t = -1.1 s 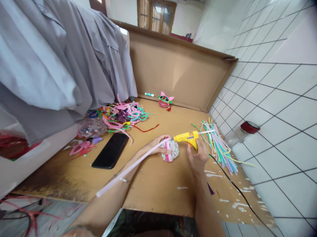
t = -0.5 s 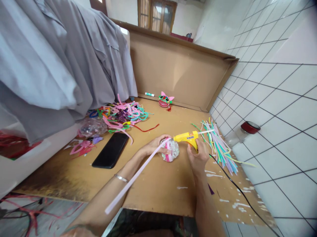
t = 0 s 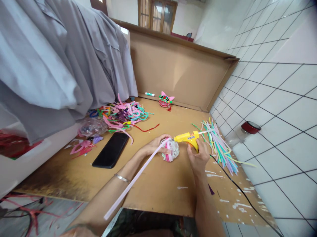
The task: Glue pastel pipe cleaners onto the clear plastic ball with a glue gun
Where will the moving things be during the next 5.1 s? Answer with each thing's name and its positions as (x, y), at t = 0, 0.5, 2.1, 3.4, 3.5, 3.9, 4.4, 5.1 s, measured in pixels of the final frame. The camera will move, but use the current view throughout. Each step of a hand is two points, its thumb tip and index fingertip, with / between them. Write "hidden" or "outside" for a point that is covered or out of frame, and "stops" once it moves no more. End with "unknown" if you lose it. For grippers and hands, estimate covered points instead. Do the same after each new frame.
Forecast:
yellow hot glue gun: (189, 138) (190, 138) (200, 139) (199, 147) stops
long pale pink pipe cleaner: (137, 176) (131, 169) (137, 176) (193, 183) (197, 183) (197, 185) (195, 187) (193, 187)
right hand: (191, 145)/(194, 139) (190, 144)/(195, 138) (198, 143)/(204, 143) (176, 150)/(173, 145) (176, 150)/(173, 146) (174, 151)/(170, 148) stops

